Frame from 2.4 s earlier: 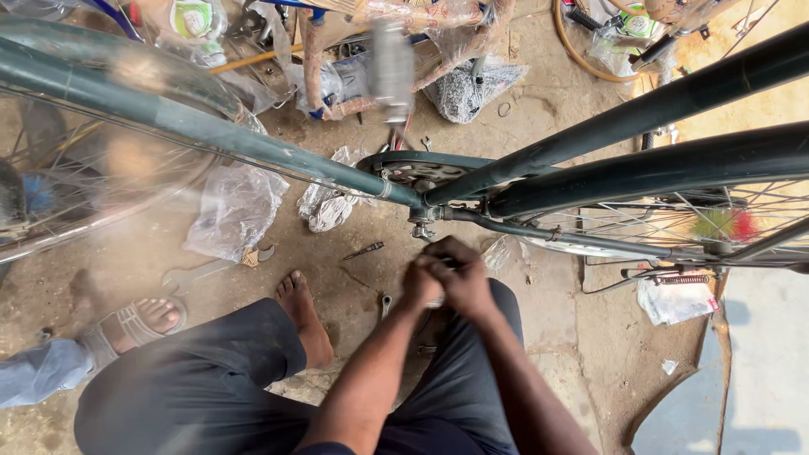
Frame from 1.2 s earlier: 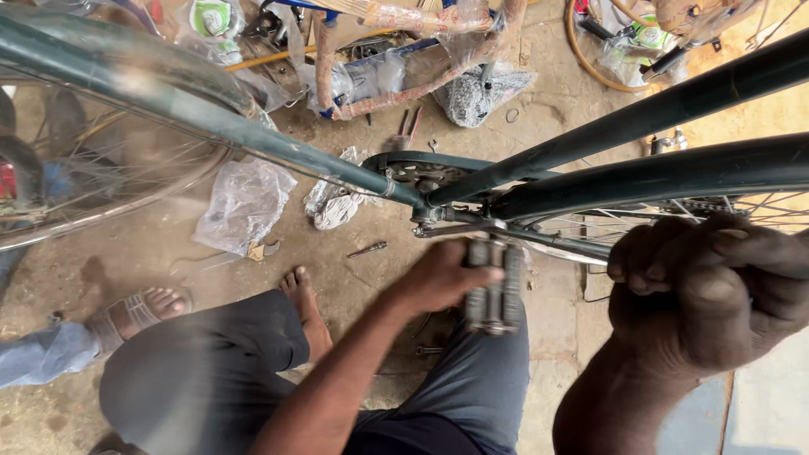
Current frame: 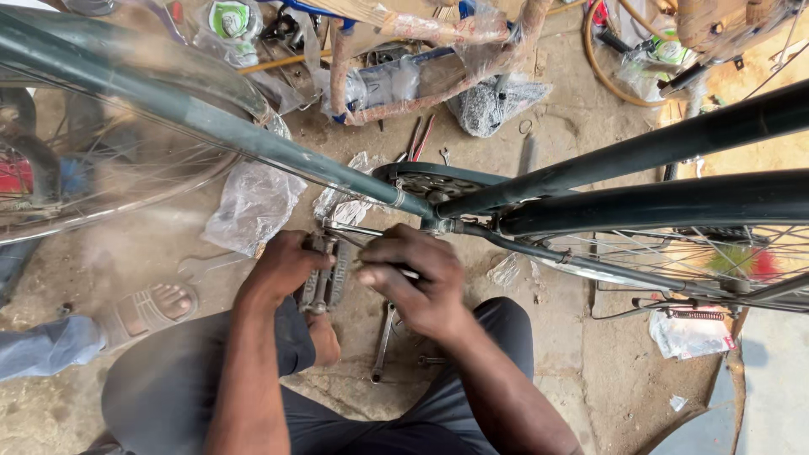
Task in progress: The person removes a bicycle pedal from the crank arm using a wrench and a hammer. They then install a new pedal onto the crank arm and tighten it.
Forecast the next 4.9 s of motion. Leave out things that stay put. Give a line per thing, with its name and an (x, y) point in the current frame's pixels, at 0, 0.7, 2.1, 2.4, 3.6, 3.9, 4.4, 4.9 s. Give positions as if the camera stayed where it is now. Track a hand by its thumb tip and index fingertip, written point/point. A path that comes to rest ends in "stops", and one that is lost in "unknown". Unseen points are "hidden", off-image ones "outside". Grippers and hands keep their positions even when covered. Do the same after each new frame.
pedal with chrome crank arm: (326, 268) (476, 298) (520, 282) (523, 284) (520, 294) (517, 293) (520, 287) (534, 281)
long flat pedal wrench: (369, 250) (645, 263) (500, 265) (471, 268) (458, 254) (452, 261) (459, 265) (452, 260)
pedal with chainring crank: (527, 158) hidden (360, 131) stops
left hand: (345, 263)/(342, 259) (493, 281)/(492, 266) (520, 300)/(506, 295) (533, 299)/(516, 283) (395, 253)/(394, 252) (397, 264)/(395, 265) (420, 275)/(412, 267) (437, 277)/(445, 268)
right hand: (382, 280)/(384, 266) outside/(796, 308) (400, 303)/(401, 298) (374, 294)/(377, 293) (500, 289)/(512, 288) (500, 291)/(513, 291) (500, 293)/(518, 304) (511, 300)/(521, 309)

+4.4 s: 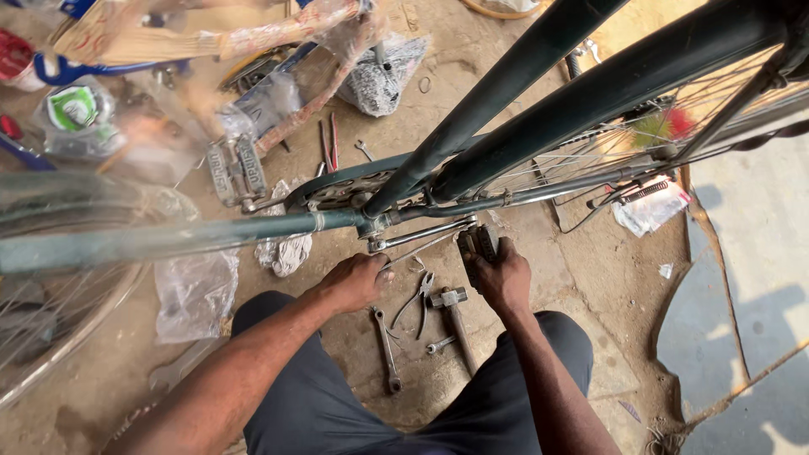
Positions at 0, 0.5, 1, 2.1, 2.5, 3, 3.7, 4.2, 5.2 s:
pedal with chrome crank arm: (478, 246) (484, 238) (480, 255) (452, 266) stops
long flat pedal wrench: (417, 250) (408, 248) (416, 254) (338, 290) stops
small silver spanner: (440, 344) (440, 344) (440, 344) (391, 323) (367, 313) (440, 215) (366, 266) (415, 251) (399, 242)
pedal with chainring crank: (236, 171) (236, 171) (236, 171) (236, 171) (236, 171) (264, 181) (220, 175) (232, 171) (238, 166)
left hand: (389, 274)/(379, 269) (406, 267)/(410, 255) (403, 264)/(402, 258) (419, 252)/(425, 253) (308, 221)/(323, 216) (295, 203)/(292, 199) (290, 190)/(308, 184) (300, 188)/(311, 182) (298, 189)/(307, 181)
right hand: (470, 254)/(491, 255) (480, 259)/(493, 262) (488, 246)/(501, 242) (414, 358)/(412, 345) (374, 321)/(370, 309) (454, 227)/(456, 208) (396, 252)/(382, 253) (424, 254)/(422, 263) (421, 238)/(414, 217)

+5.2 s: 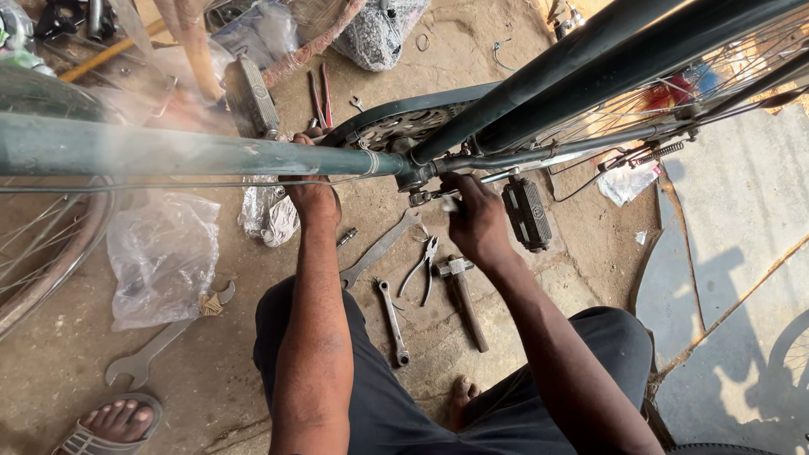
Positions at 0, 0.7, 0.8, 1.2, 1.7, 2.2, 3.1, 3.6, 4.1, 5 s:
small silver spanner: (437, 196) (434, 195) (435, 195) (432, 198) (431, 200) (433, 210) (445, 319) stops
wooden-handled hammer: (464, 300) (464, 300) (464, 300) (464, 300) (464, 300) (464, 300) (460, 306) (605, 255) (715, 190) (574, 248)
left hand: (301, 141)/(308, 134) (300, 142)/(303, 137) (299, 141)/(305, 136) (294, 142)/(301, 137) (288, 142)/(292, 138) (288, 143)/(292, 137) (342, 180)/(326, 185) (378, 183)/(409, 181) (385, 180)/(414, 180) (377, 176)/(418, 176)
right hand: (445, 198)/(438, 175) (427, 201)/(436, 180) (426, 201)/(434, 178) (425, 204)/(427, 186) (423, 206)/(425, 192) (432, 206)/(419, 192) (444, 293)/(446, 292) (527, 270)/(535, 229) (636, 270)/(678, 194) (543, 269)/(555, 224)

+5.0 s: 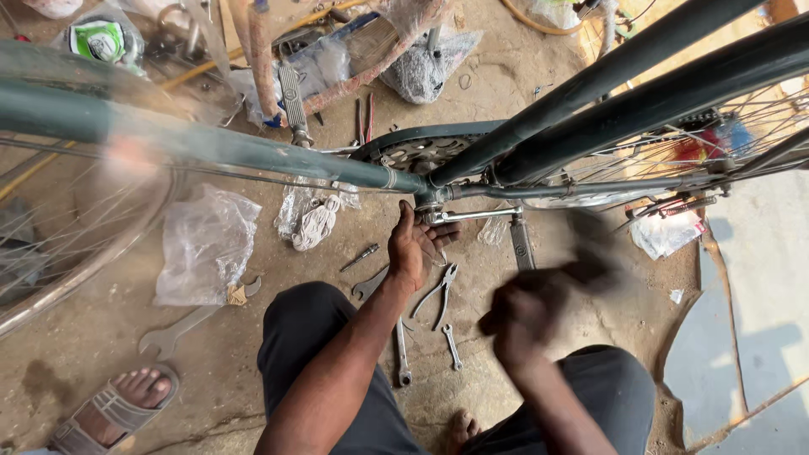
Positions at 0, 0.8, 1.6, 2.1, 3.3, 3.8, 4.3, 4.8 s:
pedal with chrome crank arm: (522, 243) (522, 243) (522, 243) (522, 243) (522, 243) (448, 293) (480, 295) (536, 275)
wooden-handled hammer: (562, 278) (471, 289) (430, 290) (475, 290) (501, 304) (513, 300) stops
left hand: (401, 196)/(440, 201) (429, 223)/(429, 209) (432, 220)/(431, 210) (425, 225)/(451, 237) (388, 257)/(386, 270) (428, 201)/(429, 199) (419, 211)/(429, 216) (467, 292)/(459, 288)
right hand: (539, 299)/(556, 257) (452, 305)/(480, 269) (412, 297)/(424, 275) (459, 300)/(478, 265) (520, 326)/(497, 300) (421, 260)/(423, 225) (450, 267)/(446, 234) (513, 261)/(516, 233)

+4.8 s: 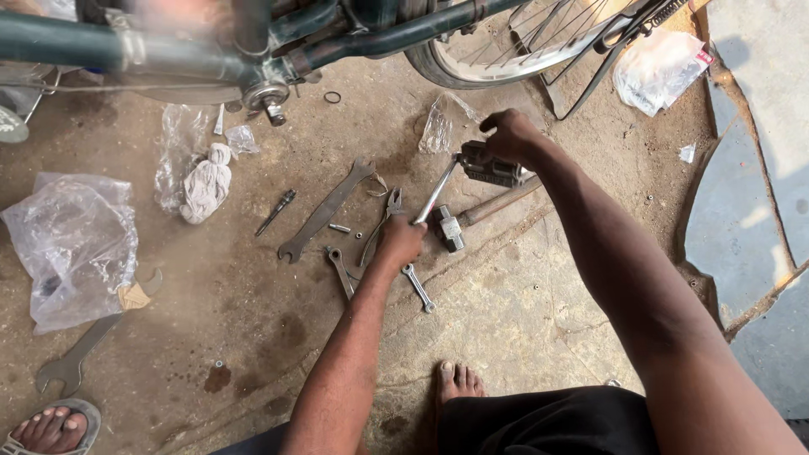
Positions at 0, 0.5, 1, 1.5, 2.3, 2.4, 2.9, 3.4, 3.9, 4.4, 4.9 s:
pedal with chrome crank arm: (480, 167) (439, 161) (418, 173) (422, 180) (588, 257) (590, 266) (511, 253) (573, 308) (564, 335) (563, 328) (554, 313)
wooden-handled hammer: (487, 210) (487, 210) (481, 216) (498, 242) (610, 227) (608, 229) (604, 241) (645, 287) (640, 388) (597, 347) (585, 354)
left hand: (426, 220)/(419, 217) (436, 170)/(427, 112) (422, 183)/(409, 167) (421, 190)/(422, 177) (588, 275)/(578, 249) (588, 284)/(581, 251) (512, 284)/(509, 213) (560, 332)/(588, 278) (543, 346)/(577, 313) (539, 340)/(576, 302) (529, 331)/(565, 289)
right hand: (469, 165)/(468, 129) (417, 119)/(420, 109) (500, 201)/(469, 187) (533, 260)/(532, 260) (592, 265)/(601, 276) (591, 266)/(595, 278) (580, 280)/(586, 284) (615, 317)/(626, 326) (584, 383)/(595, 386) (568, 364)/(574, 382) (554, 373)/(557, 385)

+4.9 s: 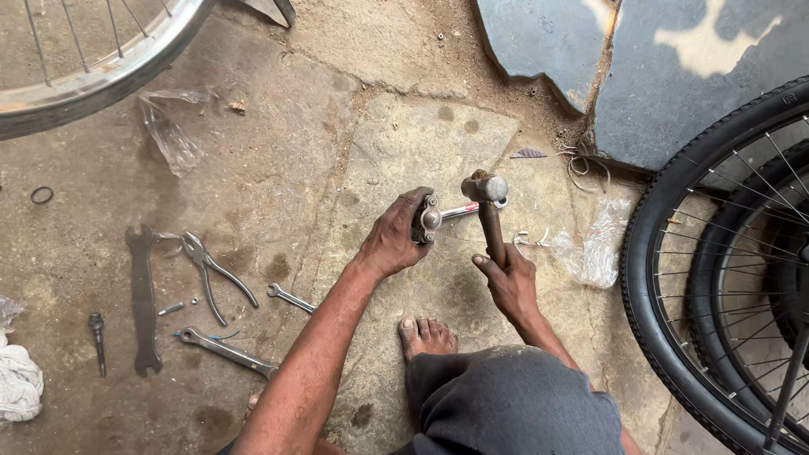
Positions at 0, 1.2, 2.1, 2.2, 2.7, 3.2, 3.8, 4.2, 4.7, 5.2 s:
pedal with chrome crank arm: (430, 217) (431, 216) (432, 221) (433, 217) (319, 153) (141, 286) (107, 315) (247, 313) (179, 308) (167, 317)
wooden-handled hammer: (490, 222) (491, 216) (510, 232) (497, 211) (409, 217) (288, 239) stops
left hand: (431, 241)/(428, 186) (429, 237)/(427, 184) (426, 241)/(426, 193) (427, 239)/(426, 195) (327, 174)/(327, 173) (155, 311)/(164, 308) (107, 340)/(136, 322) (233, 354)/(210, 285) (161, 332)/(161, 314) outside/(13, 193)
right hand: (477, 257)/(489, 261) (486, 243)/(486, 257) (511, 244)/(505, 252) (489, 245)/(486, 259) (401, 241)/(417, 246) (126, 143)/(8, 91) (105, 182)/(99, 117) (192, 262)/(180, 268) (86, 280)/(87, 246) (110, 292)/(110, 260)

